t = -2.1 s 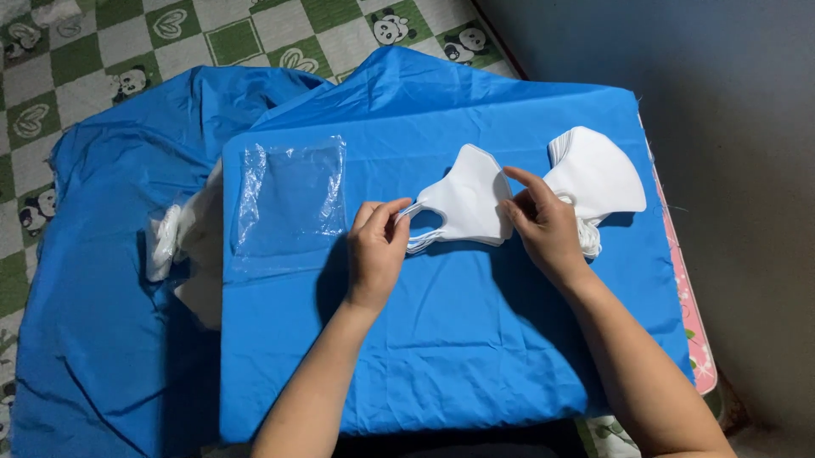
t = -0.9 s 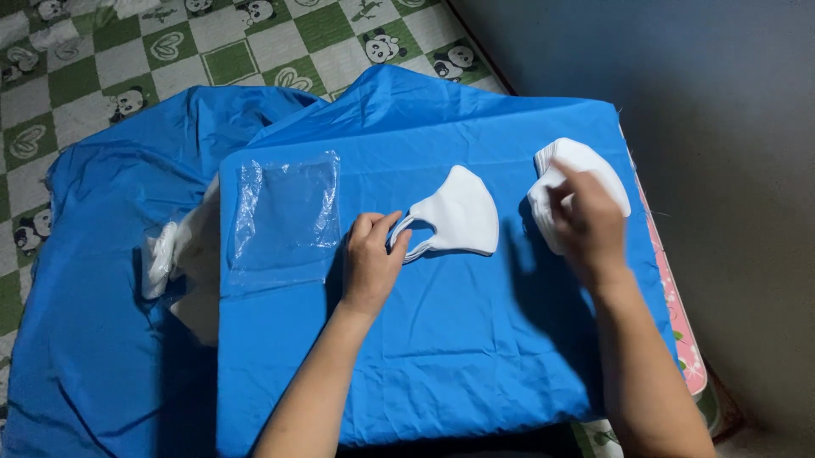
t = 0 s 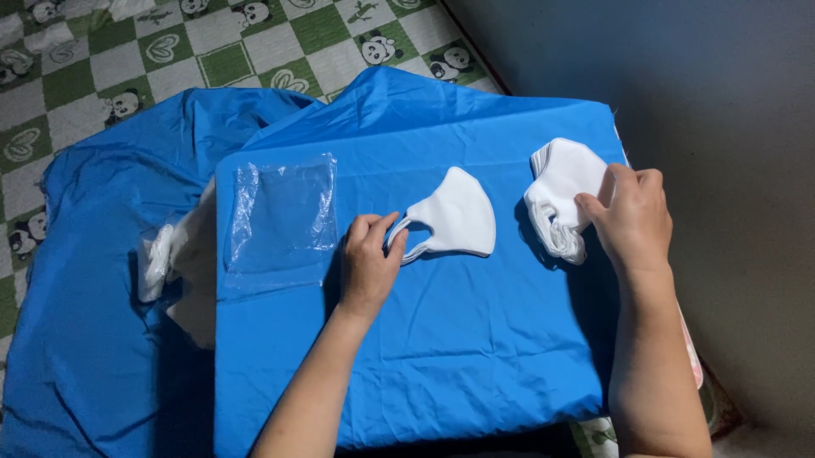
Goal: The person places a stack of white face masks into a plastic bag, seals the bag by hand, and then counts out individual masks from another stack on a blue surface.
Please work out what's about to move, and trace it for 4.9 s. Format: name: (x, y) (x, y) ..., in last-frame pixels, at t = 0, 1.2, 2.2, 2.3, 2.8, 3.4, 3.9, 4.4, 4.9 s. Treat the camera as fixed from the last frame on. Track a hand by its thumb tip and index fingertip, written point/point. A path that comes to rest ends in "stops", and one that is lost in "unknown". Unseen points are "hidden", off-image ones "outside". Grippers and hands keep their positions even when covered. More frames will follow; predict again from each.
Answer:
white face mask: (576, 181) (581, 176) (453, 209) (453, 211) (452, 211) (455, 213) (455, 213) (455, 213) hidden
white face mask: hidden hidden (575, 183) (575, 183) (575, 183) (575, 183) (571, 180) (582, 170) (456, 223)
left hand: (402, 232)/(395, 212) (411, 232)/(397, 206) (398, 230)/(396, 207) (398, 231)/(397, 209) (404, 236)/(398, 215) (402, 230)/(395, 210) (401, 230)/(394, 210) (401, 229)/(395, 209) (433, 258)/(416, 204)
right hand: (581, 199)/(611, 173) (615, 174)/(615, 170) (489, 220)/(487, 187) (488, 220)/(485, 191) (487, 226)/(478, 210) (584, 196)/(617, 165) (583, 198)/(613, 169) (621, 170)/(621, 171) (498, 228)/(490, 207)

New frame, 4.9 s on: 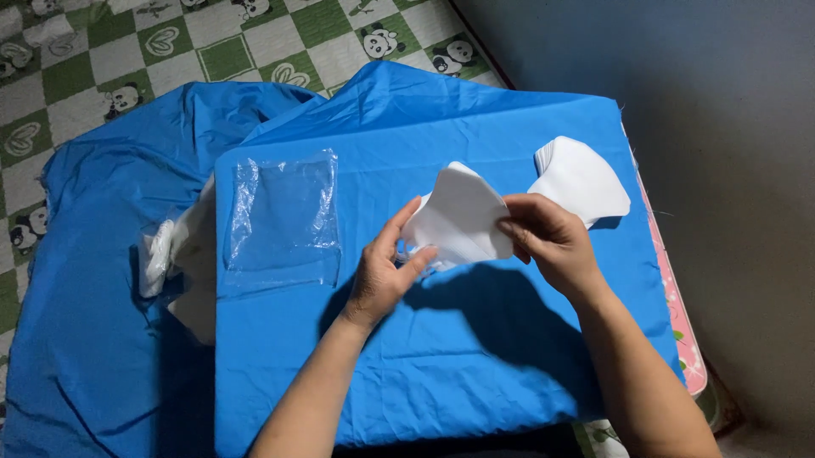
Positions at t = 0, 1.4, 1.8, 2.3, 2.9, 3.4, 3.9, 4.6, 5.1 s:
white face mask: (582, 179) (582, 179) (582, 179) (582, 179) (574, 178) (573, 170) (454, 202) (450, 210) (447, 209)
left hand: (435, 255)/(418, 200) (403, 232)/(401, 214) (397, 234)/(399, 216) (406, 231)/(399, 214) (404, 231)/(397, 211) (409, 229)/(396, 204) (411, 232)/(397, 195) (411, 235)/(405, 211) (405, 232)/(400, 208)
right hand: (501, 226)/(493, 204) (495, 221)/(483, 198) (491, 223)/(480, 203) (581, 181)/(592, 154) (591, 200)/(612, 200) (617, 176)/(619, 170) (498, 214)/(499, 179) (496, 224)/(483, 200) (571, 186)/(576, 160)

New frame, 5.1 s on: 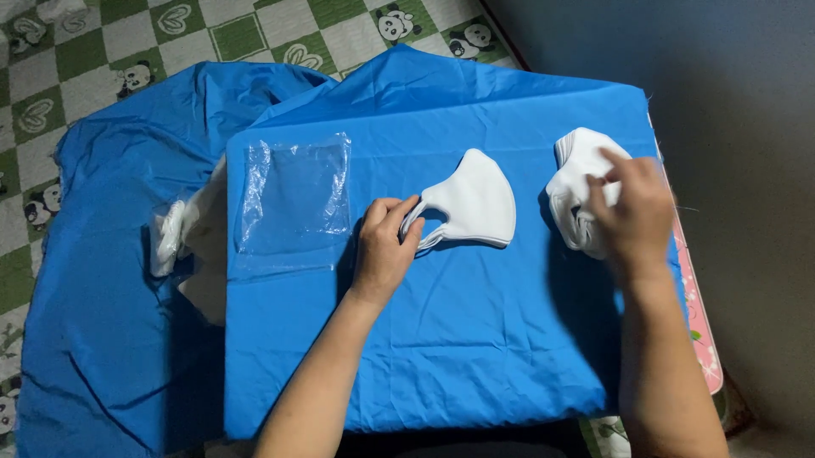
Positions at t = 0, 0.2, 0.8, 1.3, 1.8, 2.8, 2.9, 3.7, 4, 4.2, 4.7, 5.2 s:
white face mask: (585, 164) (585, 164) (592, 173) (517, 200) (474, 195) (464, 191) (464, 191) (464, 191) (464, 191) hidden hidden hidden
white face mask: hidden hidden hidden (591, 170) (591, 170) (591, 170) (591, 170) (586, 170) (499, 206) (481, 191) (473, 198) (476, 197)
left hand: (418, 220)/(414, 195) (420, 220)/(415, 196) (420, 220)/(413, 195) (449, 258)/(417, 174) (414, 217)/(413, 189) (422, 219)/(412, 194) (422, 218)/(412, 194) (430, 225)/(414, 185) (449, 259)/(425, 179) (422, 219)/(407, 178) (422, 222)/(419, 194) (422, 217)/(413, 193)
right hand: (593, 178)/(601, 151) (603, 192)/(649, 148) (607, 187)/(621, 155) (555, 225)/(549, 198) (512, 208)/(517, 164) (592, 175)/(593, 151) (605, 179)/(623, 144) (635, 178)/(641, 166) (548, 215)/(544, 193) (526, 204)/(531, 164) (515, 206)/(507, 179) (538, 192)/(537, 172)

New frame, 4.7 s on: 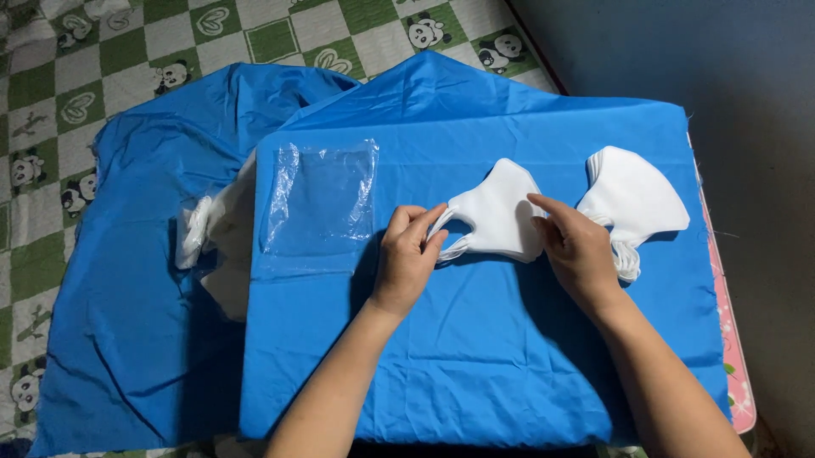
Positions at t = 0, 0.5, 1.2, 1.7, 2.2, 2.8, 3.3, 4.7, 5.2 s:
white face mask: (637, 193) (637, 193) (625, 188) (622, 188) (512, 202) (500, 210) (499, 210) (503, 211) hidden
white face mask: hidden hidden hidden hidden (636, 193) (636, 193) (636, 193) (613, 189) (510, 200)
left hand: (444, 232)/(443, 203) (445, 227)/(437, 202) (447, 227)/(435, 199) (453, 235)/(438, 190) (437, 222)/(426, 188) (450, 227)/(443, 199) (436, 228)/(442, 204) (444, 228)/(430, 190) (446, 228)/(435, 190)
right hand: (541, 220)/(534, 193) (566, 208)/(565, 187) (631, 211)/(668, 178) (670, 202)/(678, 185) (552, 217)/(560, 179) (543, 220)/(534, 193) (542, 224)/(531, 208) (654, 205)/(662, 195) (555, 220)/(563, 180)

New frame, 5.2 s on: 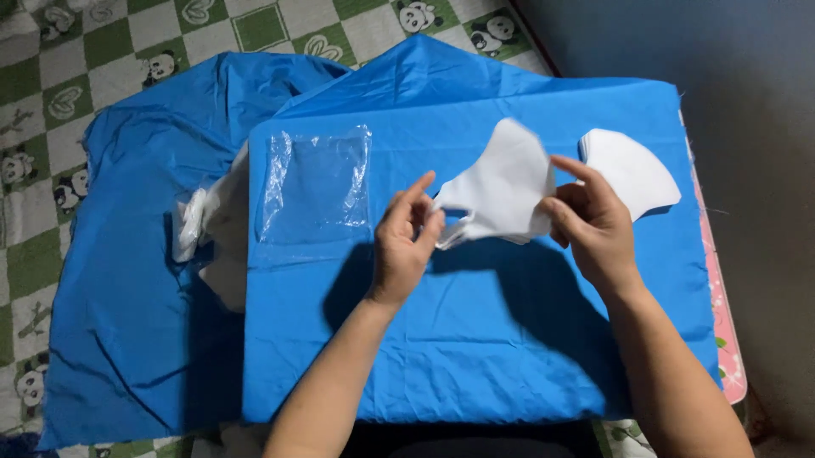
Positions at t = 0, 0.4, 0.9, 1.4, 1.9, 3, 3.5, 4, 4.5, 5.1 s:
white face mask: (632, 170) (632, 170) (632, 170) (632, 170) (632, 170) (623, 171) (511, 200) (495, 191) stops
left hand: (439, 213)/(428, 175) (435, 211)/(432, 182) (445, 215)/(437, 187) (435, 215)/(437, 190) (435, 208)/(430, 187) (432, 208)/(429, 186) (470, 250)/(451, 183) (435, 209)/(434, 185) (432, 213)/(434, 193) (439, 210)/(431, 189)
right hand: (548, 202)/(555, 161) (535, 203)/(532, 173) (534, 208)/(524, 184) (538, 212)/(527, 191) (630, 190)/(679, 153) (667, 168)/(670, 166) (558, 214)/(557, 187) (539, 202)/(541, 165) (534, 208)/(522, 191) (632, 186)/(674, 147)

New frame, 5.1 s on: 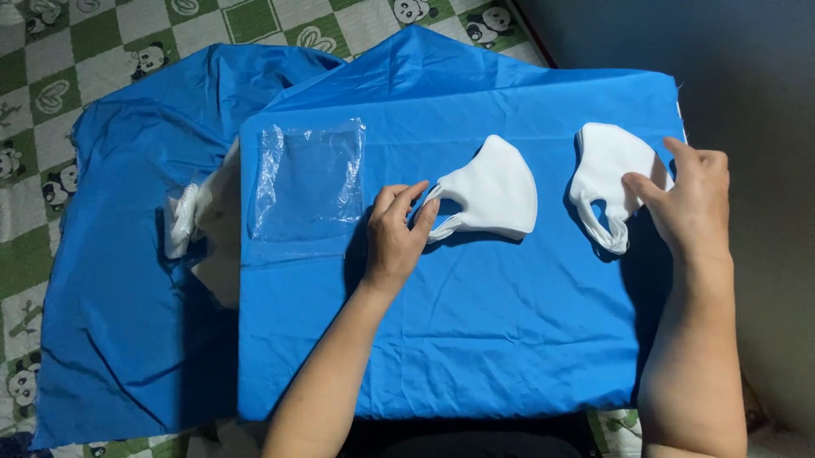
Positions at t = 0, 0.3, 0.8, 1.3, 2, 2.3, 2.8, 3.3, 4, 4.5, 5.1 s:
white face mask: (614, 165) (614, 164) (614, 157) (500, 180) (487, 187) (487, 189) (486, 189) (486, 189) (486, 189) hidden hidden
white face mask: hidden hidden hidden (614, 166) (614, 166) (614, 166) (614, 166) (610, 165) (560, 175) (494, 178) (488, 189)
left hand: (435, 203)/(426, 182) (433, 203)/(426, 182) (435, 205)/(427, 181) (444, 211)/(430, 169) (432, 202)/(434, 178) (432, 205)/(435, 181) (435, 204)/(426, 179) (435, 204)/(428, 179) (446, 226)/(435, 170) (424, 200)/(418, 166) (431, 208)/(435, 181)
right hand: (629, 178)/(672, 138) (630, 181)/(656, 155) (664, 165)/(669, 160) (545, 195)/(549, 159) (531, 200)/(523, 177) (533, 199)/(520, 179) (627, 163)/(628, 140) (624, 177)/(655, 153) (611, 185)/(618, 175) (543, 194)/(549, 159) (535, 196)/(525, 170)

